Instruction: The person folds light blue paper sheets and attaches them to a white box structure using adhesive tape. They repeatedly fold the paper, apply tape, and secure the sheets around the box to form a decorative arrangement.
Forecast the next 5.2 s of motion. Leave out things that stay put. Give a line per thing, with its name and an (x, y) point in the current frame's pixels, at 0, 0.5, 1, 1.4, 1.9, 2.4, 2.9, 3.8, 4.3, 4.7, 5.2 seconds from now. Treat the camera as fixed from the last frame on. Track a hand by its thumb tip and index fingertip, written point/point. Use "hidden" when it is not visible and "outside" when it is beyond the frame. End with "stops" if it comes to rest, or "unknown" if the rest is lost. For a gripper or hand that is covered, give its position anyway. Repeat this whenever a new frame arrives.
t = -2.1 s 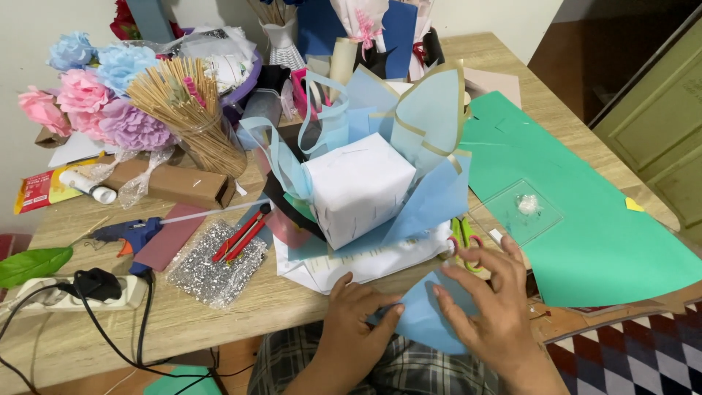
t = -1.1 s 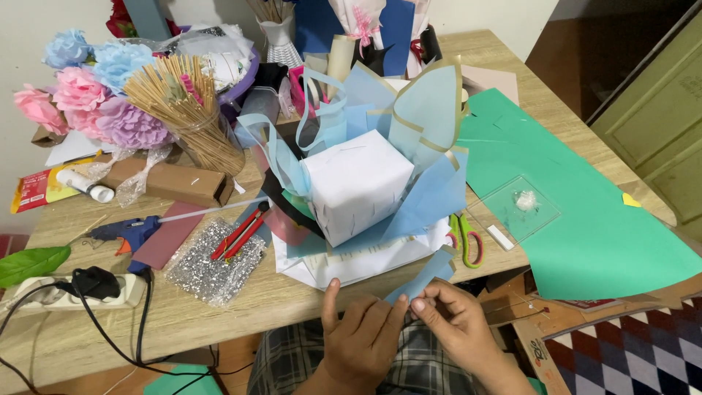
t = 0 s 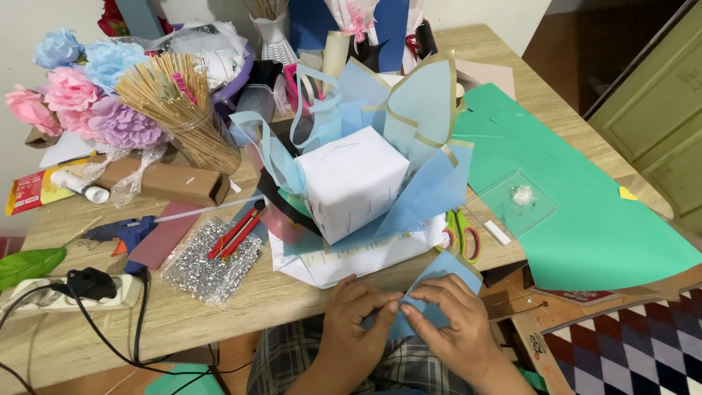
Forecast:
blue gold-edged paper sheet: (441, 283) (440, 281) (440, 296) (425, 278) (410, 258) (415, 270) (407, 266) (401, 265) (406, 250) (373, 240) (373, 243)
left hand: (397, 301)/(404, 298) (399, 310)/(408, 308) (392, 302)/(403, 300) (369, 291)/(377, 286) (349, 277)/(356, 270) (342, 277)/(346, 268) (335, 270)/(339, 262) (342, 290)/(348, 265) (349, 285)/(347, 254) (337, 276)/(336, 258) (386, 297)/(375, 272)
right hand: (405, 307)/(411, 297) (410, 305)/(413, 300) (430, 301)/(438, 288) (495, 272)/(521, 235) (493, 304)/(479, 228) (466, 278)/(477, 243) (483, 275)/(487, 238) (426, 293)/(431, 284) (443, 284)/(447, 283) (437, 306)/(435, 265) (416, 308)/(417, 301)

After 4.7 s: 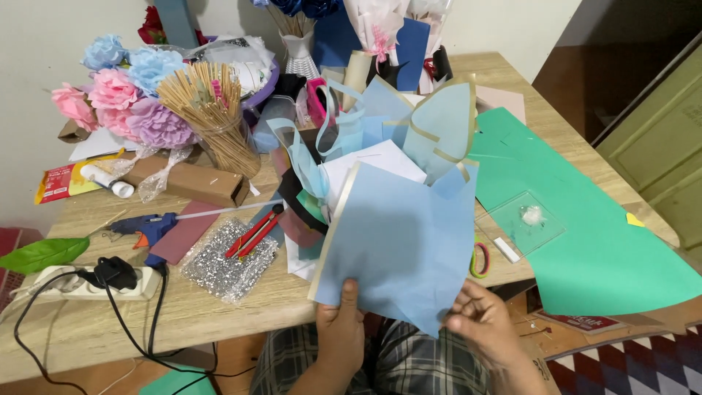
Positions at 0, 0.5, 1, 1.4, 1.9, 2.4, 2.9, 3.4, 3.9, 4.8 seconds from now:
blue gold-edged paper sheet: (386, 250) (386, 253) (179, 263) (248, 239) (273, 236) (275, 222) (295, 196) (312, 184) (350, 175) (317, 159)
white box with blue ribbon handles: (371, 162) (371, 162) (371, 162) (371, 162) (371, 162) (353, 190) (363, 192) (382, 195) (418, 208) (431, 205)
left hand: (350, 283)/(349, 266) (398, 306)/(388, 281) (278, 284)/(284, 302) (294, 282)/(284, 268) (301, 275)/(288, 259) (301, 268)/(291, 253) (312, 252)/(305, 225) (323, 234)/(329, 256) (331, 230)/(343, 201) (313, 199)/(313, 177)
right hand: (446, 319)/(445, 278) (426, 320)/(427, 312) (435, 276)/(444, 243) (422, 257)/(440, 220) (405, 241)/(424, 207) (343, 231)/(369, 171) (377, 200)/(404, 163) (391, 201)/(421, 164) (429, 222)/(463, 188) (459, 218)/(478, 185)

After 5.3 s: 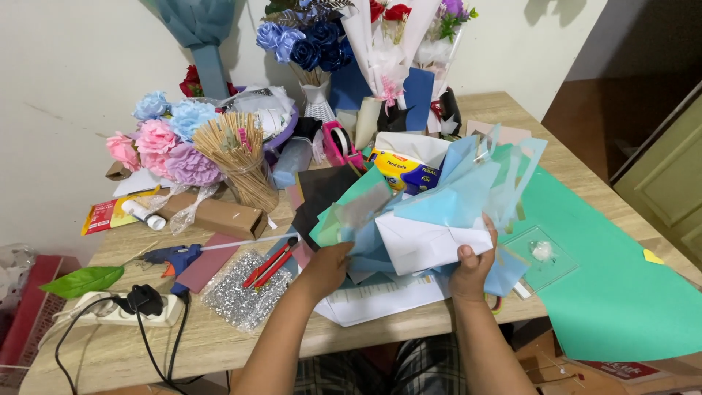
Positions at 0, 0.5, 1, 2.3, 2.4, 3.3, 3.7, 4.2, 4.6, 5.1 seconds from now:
blue gold-edged paper sheet: (364, 244) (372, 261) (357, 281) (387, 284) stops
white box with blue ribbon handles: (433, 236) (438, 226) (405, 225) (390, 229) (390, 228) (389, 227) (387, 230) stops
folded blue gold-edged paper: (507, 272) (507, 272) (507, 272) (478, 245) (463, 256) (477, 252) (476, 257) (502, 219) (507, 194) (508, 185)
pale blue gold-edged paper cone: (508, 184) (508, 184) (508, 184) (508, 184) (508, 184) (508, 184) (508, 184) (453, 168) (451, 170) (450, 196)
folded blue gold-edged paper: (463, 159) (463, 159) (463, 159) (463, 159) (463, 159) (463, 159) (463, 159) (402, 160) (398, 164) (400, 171)
left hand: (345, 259)/(358, 249) (356, 288)/(367, 272) (349, 264)/(342, 243) (389, 266)/(357, 228) (389, 266)/(361, 235) (383, 264)/(345, 231) (378, 269)/(346, 236) (378, 268)/(347, 235) (384, 267)/(354, 238) (381, 263)/(351, 235)
right hand: (465, 247)/(484, 216) (471, 234)/(485, 205) (386, 267)/(423, 212) (453, 267)/(525, 263) (452, 273)/(524, 267) (442, 266)/(467, 253) (431, 285)/(461, 263) (490, 248)/(497, 253) (504, 220)/(505, 225) (521, 200)/(523, 204)

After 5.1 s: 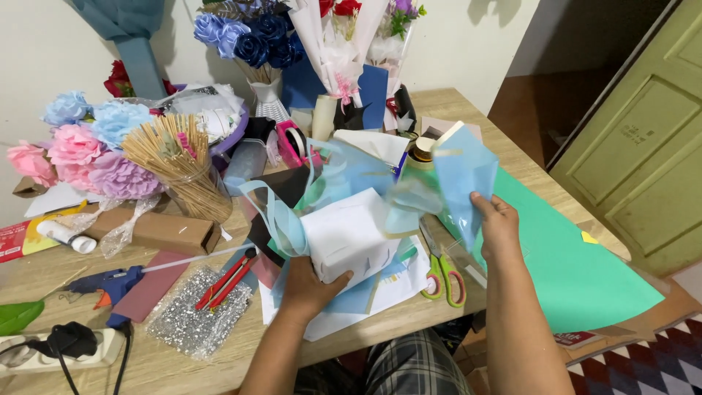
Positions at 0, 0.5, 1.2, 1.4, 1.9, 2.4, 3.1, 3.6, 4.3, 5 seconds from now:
white box with blue ribbon handles: (349, 236) (335, 227) (334, 237) stops
folded blue gold-edged paper: (465, 181) (545, 170) (443, 246) (434, 253) (437, 271) (442, 277) (528, 246) (511, 250) (465, 256) (426, 268)
pale blue gold-edged paper cone: (414, 200) (494, 185) (374, 256) (392, 305) (344, 295) (355, 313) (274, 333) (136, 290) (216, 212) (171, 266)
folded blue gold-edged paper: (360, 171) (507, 191) (463, 343) (468, 358) (448, 350) (448, 357) (361, 293) (181, 250) (245, 218) (210, 245)
left hand: (347, 269)/(313, 242) (335, 265)/(286, 227) (412, 324)/(394, 282) (413, 325)/(398, 283) (386, 320)/(391, 342) (386, 346)/(388, 361) (273, 350)/(283, 358) (145, 282)/(132, 279) (253, 230)/(252, 228) (203, 316)/(151, 306)
right hand: (477, 194)/(479, 198) (542, 193)/(536, 189) (481, 268)/(453, 260) (469, 277)/(454, 277) (463, 275)/(452, 273) (469, 280)/(458, 279) (547, 272)/(516, 269) (529, 279)/(497, 267) (489, 283)/(477, 268) (446, 298)/(436, 279)

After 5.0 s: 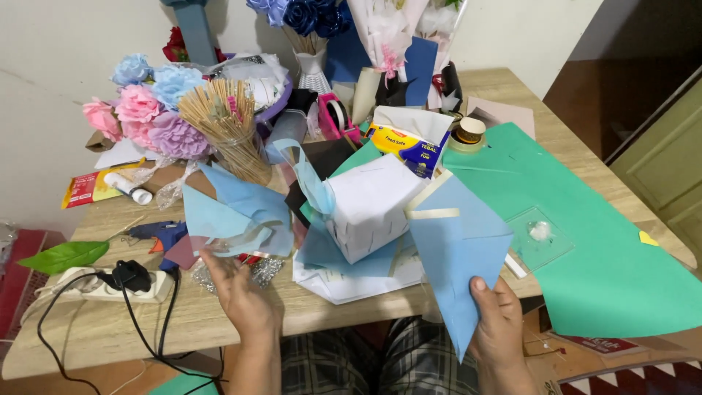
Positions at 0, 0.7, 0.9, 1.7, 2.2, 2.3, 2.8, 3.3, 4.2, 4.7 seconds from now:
folded blue gold-edged paper: (461, 250) (455, 245) (435, 253) (435, 289) (442, 290) (442, 285) (447, 284) (448, 285) (442, 282) (440, 284)
left hand: (242, 271)/(198, 256) (403, 324)/(398, 286) (415, 315)/(413, 312) (400, 305)/(399, 325) (402, 312)/(402, 332) (407, 319)/(406, 335) (419, 339)/(411, 348) (420, 342)/(410, 350) (395, 319)/(394, 328) (400, 325)/(398, 335)
right hand: (479, 281)/(469, 263) (463, 290)/(456, 265) (444, 298)/(429, 272) (420, 345)/(423, 305) (421, 337)/(424, 331) (422, 335)/(427, 332) (429, 329)/(437, 338) (433, 324)/(442, 333) (515, 336)/(545, 285) (434, 339)/(438, 335)

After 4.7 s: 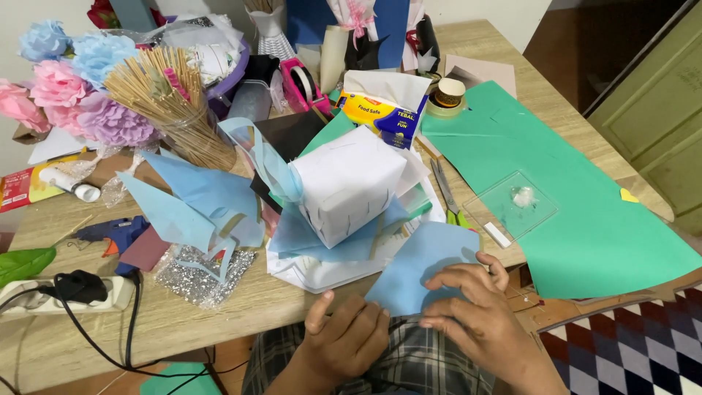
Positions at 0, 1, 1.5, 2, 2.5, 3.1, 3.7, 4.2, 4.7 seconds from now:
folded blue gold-edged paper: (426, 266) (420, 258) (419, 267) (385, 247) (393, 242) (413, 248) (387, 213) (383, 211) (443, 236)
left hand: (385, 314)/(384, 324) (366, 312)/(370, 319) (371, 316)/(372, 324) (320, 303)/(324, 313) (331, 293)/(334, 307) (343, 293)/(348, 309) (356, 282)/(342, 282) (365, 275)/(359, 283) (381, 298)/(364, 266)
right hand: (422, 324)/(426, 319) (445, 333)/(444, 277) (436, 310)/(440, 309) (557, 228)/(564, 233) (523, 194)/(522, 190) (523, 201)/(529, 194) (461, 234)/(460, 214) (407, 295)/(430, 258) (401, 298)/(407, 292)

